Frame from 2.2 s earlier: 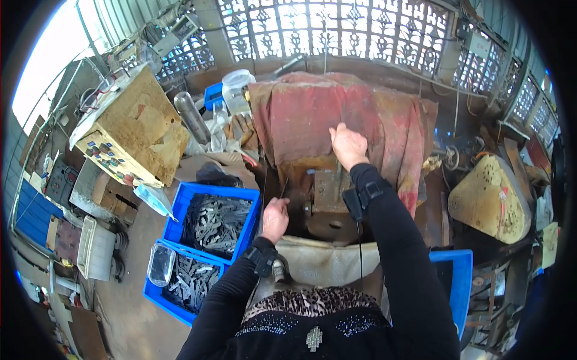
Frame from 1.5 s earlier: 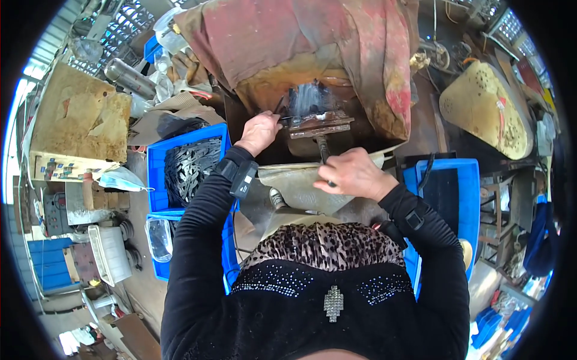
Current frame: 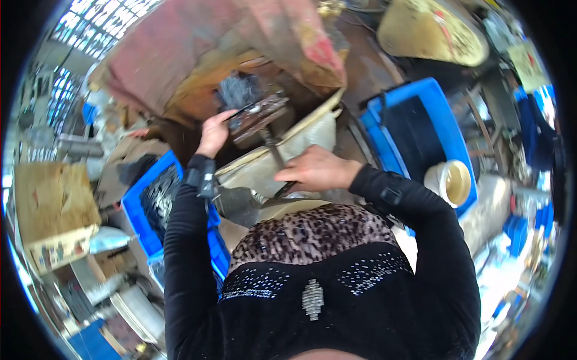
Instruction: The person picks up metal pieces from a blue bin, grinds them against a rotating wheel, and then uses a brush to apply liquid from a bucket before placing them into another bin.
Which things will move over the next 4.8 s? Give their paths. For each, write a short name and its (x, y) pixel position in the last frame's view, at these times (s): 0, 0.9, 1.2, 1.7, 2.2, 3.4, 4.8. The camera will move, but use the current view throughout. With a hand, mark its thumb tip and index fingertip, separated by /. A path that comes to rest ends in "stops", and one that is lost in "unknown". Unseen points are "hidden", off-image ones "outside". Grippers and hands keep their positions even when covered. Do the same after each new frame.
rusty hinged clamp plate with lever handle: (264, 126) (248, 121) (230, 105) (248, 83) (244, 85) (236, 85) (236, 85)
flat dark metal blade blank: (286, 189) (279, 178) (220, 69) (217, 3) (231, 6) (286, 80) (280, 97)
flat dark metal blade blank: (242, 110) (226, 115) hidden hidden hidden hidden hidden
flat dark metal blade blank: hidden hidden hidden hidden hidden (203, 278) (207, 130)
left hand: (228, 121)/(236, 112) (207, 134)/(214, 118) (162, 177)/(157, 165) (183, 266)/(181, 261) (209, 281)/(207, 279) (202, 290)/(199, 287) (212, 151)/(214, 136)
right hand: (292, 191)/(289, 179) (272, 168)/(268, 161) (225, 76)/(222, 67) (214, 13)/(218, 4) (224, 17)/(226, 5) (282, 89)/(282, 81) (286, 104)/(291, 102)

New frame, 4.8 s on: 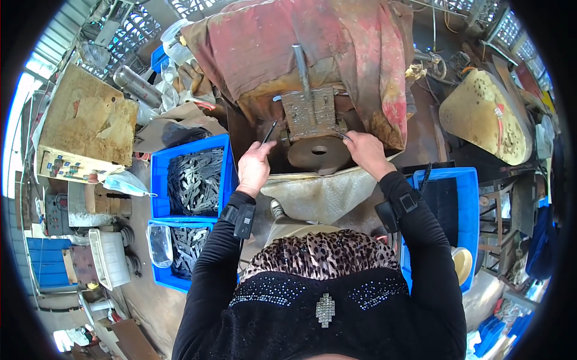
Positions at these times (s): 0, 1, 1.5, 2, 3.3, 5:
flat dark metal blade blank: (343, 134) (341, 138) (342, 138) (342, 137) (344, 135) (288, 47)
right hand: (346, 142)/(350, 142) (346, 145)/(351, 146) (347, 144)/(351, 146) (347, 144)/(351, 145) (346, 140)/(353, 141) (290, 53)/(299, 50)

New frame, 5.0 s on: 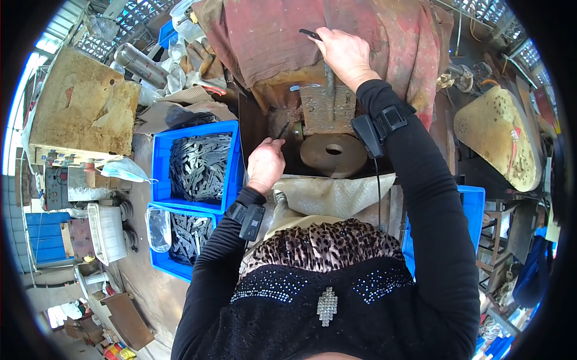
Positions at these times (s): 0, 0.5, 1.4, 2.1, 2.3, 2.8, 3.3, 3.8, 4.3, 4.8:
rusty hinged clamp plate with lever handle: (329, 101) (329, 101) (329, 102) (324, 121) (335, 142) (338, 159) (336, 159) (336, 159) (338, 159) (337, 142)
flat dark metal blade blank: (312, 34) (312, 33) (312, 31) (304, 107) (329, 180) (328, 228) (366, 134) (349, 183) (335, 224) (340, 181)
flat dark metal blade blank: hidden hidden hidden hidden hidden hidden (351, 125) (346, 184) (333, 225) (338, 127)
flat dark metal blade blank: hidden (282, 131) (280, 131) (274, 107) (289, 98) (300, 120) (304, 118) (309, 115) (325, 128) (307, 117)
right hand: (314, 42)/(324, 40) (314, 40)/(325, 38) (313, 37)/(325, 36) (328, 106)/(335, 97) (336, 177)/(339, 170) (330, 224)/(334, 217) (357, 140)/(352, 138) (344, 196)/(342, 182) (337, 227)/(331, 213) (340, 191)/(336, 175)

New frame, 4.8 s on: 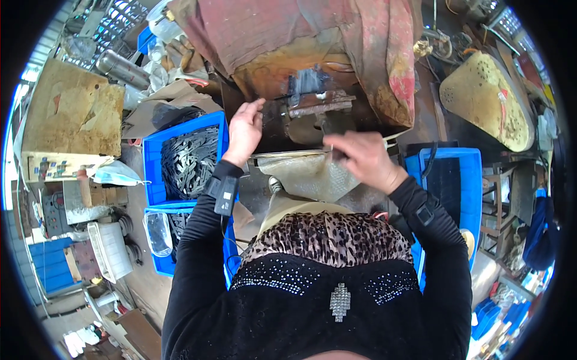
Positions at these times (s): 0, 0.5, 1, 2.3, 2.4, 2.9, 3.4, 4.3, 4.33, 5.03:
rusty hinged clamp plate with lever handle: (323, 112) (313, 76) (313, 75) stops
flat dark metal blade blank: (332, 149) (309, 7) (308, 5) (326, 127) (326, 131) (366, 126) (430, 154) (431, 153) (431, 152) (428, 157)
flat dark metal blade blank: (322, 96) (304, 6) (303, 4) (323, 125) (323, 128) (364, 122) (429, 155) (431, 152) (430, 152) (428, 157)
left hand: (259, 116)/(263, 102) (264, 122)/(268, 116) (268, 122)/(270, 115) (316, 125)/(322, 120) (314, 126)/(320, 120) (332, 123)/(340, 117) (288, 118)/(291, 114) (291, 123)/(295, 118) stops
right hand: (334, 159)/(327, 143) (296, 18)/(298, 19) (295, 15)/(298, 17) (330, 138)/(324, 137) (330, 145)/(327, 139) (373, 149)/(374, 142) (429, 156)/(433, 161) (424, 158)/(429, 164) (424, 158)/(429, 164) (394, 87)/(400, 83)

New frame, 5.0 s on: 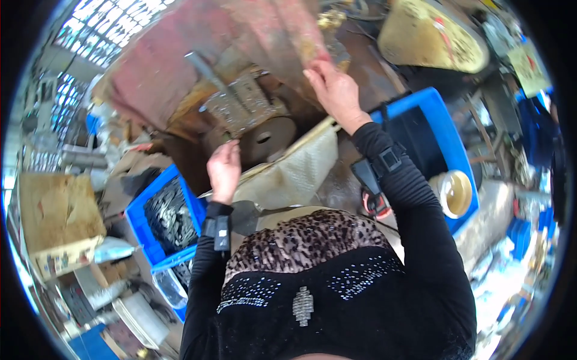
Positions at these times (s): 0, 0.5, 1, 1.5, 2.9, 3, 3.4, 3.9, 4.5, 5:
rusty hinged clamp plate with lever handle: (234, 99) (237, 98) (241, 97) (241, 103) hidden hidden hidden hidden (237, 121) (262, 141)
flat dark metal blade blank: hidden hidden hidden hidden hidden hidden hidden hidden (198, 113) (224, 128)
left hand: (235, 148)/(236, 143) (252, 144)/(249, 145) (216, 175)/(213, 165) (182, 220)/(179, 216) (215, 158)/(220, 145) (215, 159)/(219, 146) (217, 156)/(220, 141) (211, 152)/(214, 141) (204, 143)/(206, 123) (229, 142)/(228, 147)
right hand: (308, 73)/(315, 66) (200, 47)/(220, 30) (200, 37)/(221, 24) (200, 39)/(223, 26) (193, 55)/(198, 51) (191, 56)/(196, 52) (195, 55)/(200, 51) (191, 52)/(199, 57) (242, 134)/(251, 123) (285, 192)/(292, 184)

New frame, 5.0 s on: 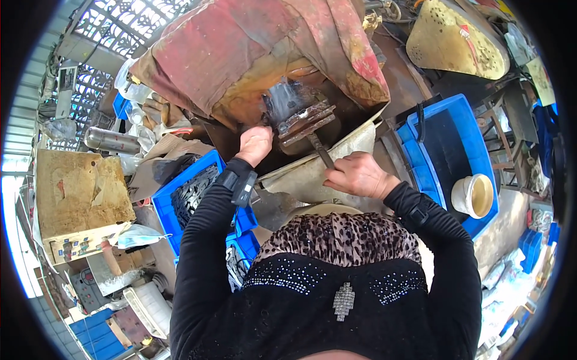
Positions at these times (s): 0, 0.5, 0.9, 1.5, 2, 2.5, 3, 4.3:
rusty hinged clamp plate with lever handle: (310, 132) (310, 136) (310, 136) (310, 136) (301, 130) (287, 95) (289, 91) (285, 92)
flat dark metal blade blank: hidden hidden (333, 110) (337, 189) (331, 180) (265, 30) (268, 19) (332, 108)
flat dark metal blade blank: (265, 120) (285, 110) (285, 120) (294, 118) (275, 122) hidden hidden hidden
left hand: (268, 134)/(267, 138) (275, 130)/(271, 134) (273, 135)/(282, 117) (277, 132)/(286, 121) (256, 141)/(260, 125) (226, 190)/(223, 178) (212, 226)/(211, 221) (271, 140)/(277, 129)
right hand: (331, 183)/(339, 175) (321, 144)/(324, 125) (324, 124)/(320, 116) (337, 199)/(334, 184) (335, 179)/(329, 173) (263, 39)/(269, 29) (263, 28)/(268, 18) (329, 109)/(323, 107)

